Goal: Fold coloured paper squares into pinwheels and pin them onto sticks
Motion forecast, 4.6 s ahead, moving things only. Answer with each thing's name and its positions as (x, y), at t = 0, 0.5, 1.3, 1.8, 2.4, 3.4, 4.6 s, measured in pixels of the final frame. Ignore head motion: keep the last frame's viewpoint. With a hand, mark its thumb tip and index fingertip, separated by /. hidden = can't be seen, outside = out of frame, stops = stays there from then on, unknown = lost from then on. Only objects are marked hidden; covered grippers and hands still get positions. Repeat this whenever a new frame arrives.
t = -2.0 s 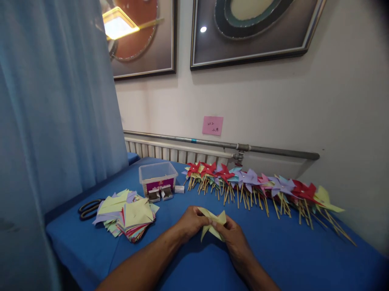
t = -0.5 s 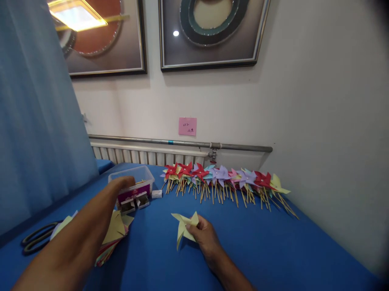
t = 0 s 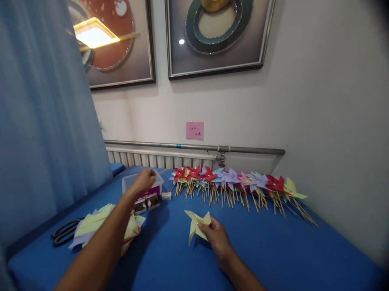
pale yellow paper pinwheel: (198, 223) (208, 216) stops
thin wooden stick: hidden (188, 201) (196, 220) (197, 221) stops
left hand: (152, 179)/(156, 180) (183, 202)/(183, 209) (194, 221)/(194, 225) (195, 222)/(196, 226) (194, 223)/(196, 226) (195, 224)/(196, 228) (196, 224)/(198, 229)
right hand: (196, 221)/(196, 219) (205, 215)/(206, 212) (205, 214)/(207, 213) stops

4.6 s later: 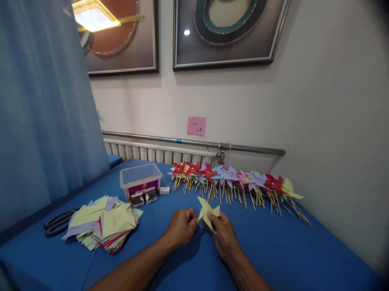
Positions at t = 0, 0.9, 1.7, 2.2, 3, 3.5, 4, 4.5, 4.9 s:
pale yellow paper pinwheel: (208, 212) (211, 209) (192, 189) (191, 189) (193, 191) (195, 191) (221, 186) (248, 179) (247, 179)
thin wooden stick: (197, 218) (198, 217) (192, 208) (193, 208) (195, 210) (196, 210) (222, 205) (249, 194) (246, 195)
left hand: (195, 220)/(196, 224) (194, 220)/(196, 223) (193, 215)/(191, 216) (196, 215)/(192, 216) (199, 218)/(193, 219) (199, 219)/(194, 221) (201, 219)/(194, 222) (199, 223)/(195, 226) (199, 223)/(195, 226)
right hand: (206, 211)/(207, 210) (210, 208)/(213, 208) (199, 216)/(199, 222) (196, 223)/(196, 229) (197, 224)/(197, 230) (199, 224)/(198, 229) (225, 215)/(223, 221) (250, 201)/(247, 206) (247, 200)/(244, 204)

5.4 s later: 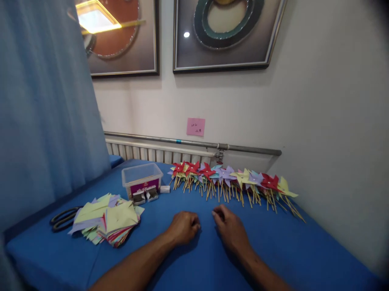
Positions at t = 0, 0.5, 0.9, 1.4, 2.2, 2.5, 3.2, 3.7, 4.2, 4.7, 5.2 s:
pale yellow paper square: (121, 216) (121, 216) (123, 215) (123, 205) (203, 214) (201, 215) (198, 218) stops
left hand: (197, 224)/(197, 228) (136, 228)/(138, 226) (120, 224)/(122, 220) (123, 205)/(125, 204) (197, 206)/(194, 213) (196, 208)/(193, 212) (197, 213)/(191, 214) (198, 213)/(192, 214) (198, 214)/(191, 217) stops
right hand: (213, 211)/(212, 213) (194, 226)/(192, 222) (193, 227)/(191, 223) (193, 224)/(191, 222) (202, 209)/(198, 208) (200, 210)/(197, 209) (201, 208)/(195, 210) (198, 212)/(196, 212) (197, 213)/(196, 212) (198, 212)/(196, 210) (206, 204)/(196, 208)

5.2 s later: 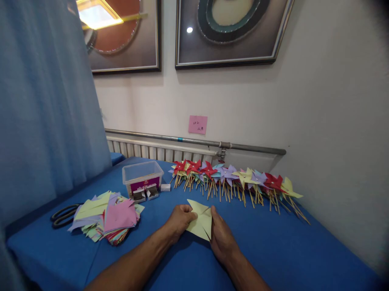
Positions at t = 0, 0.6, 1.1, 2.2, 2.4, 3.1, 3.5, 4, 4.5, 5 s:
pale yellow paper square: (199, 219) (199, 220) (199, 220) (199, 219) (199, 219) (199, 219) (199, 220) (199, 219) (198, 216) (193, 211)
left hand: (200, 215)/(192, 216) (198, 217)/(193, 217) (200, 216)/(193, 217) (201, 213)/(194, 217) (200, 213)/(193, 216) (202, 217)/(194, 217) (199, 218)/(194, 217) (199, 216)/(194, 217) (196, 214)/(193, 215) (191, 208)/(189, 209)
right hand: (207, 204)/(197, 207) (200, 211)/(202, 210) (200, 212)/(202, 210) (200, 213)/(203, 210) (201, 212)/(203, 210) (200, 213)/(204, 210) (199, 213)/(203, 210) (198, 213)/(203, 210) (202, 209)/(202, 206) (199, 214)/(201, 198)

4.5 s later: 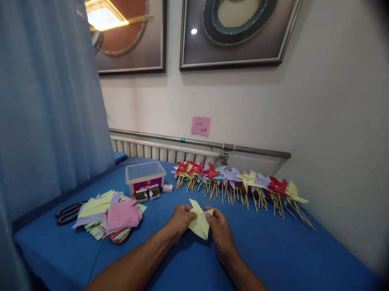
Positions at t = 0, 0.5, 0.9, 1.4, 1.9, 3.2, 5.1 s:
right hand: (204, 211)/(205, 207) (201, 216)/(204, 200) (200, 213)/(201, 220) (201, 213)/(205, 211) (203, 212)/(211, 202) (199, 213)/(204, 204) (198, 217)/(201, 226)

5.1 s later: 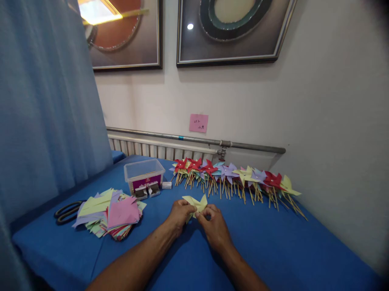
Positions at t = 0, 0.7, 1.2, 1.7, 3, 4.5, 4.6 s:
pale yellow paper square: (196, 206) (200, 211) (199, 212) hidden (204, 209) stops
left hand: (197, 208)/(191, 209) (202, 210)/(194, 212) (200, 211)/(194, 212) (187, 200)/(186, 203) (164, 195)/(164, 197) (162, 189)/(162, 191) (162, 190)/(162, 191)
right hand: (197, 212)/(200, 220) (199, 208)/(197, 210) (197, 209)/(197, 208) unknown

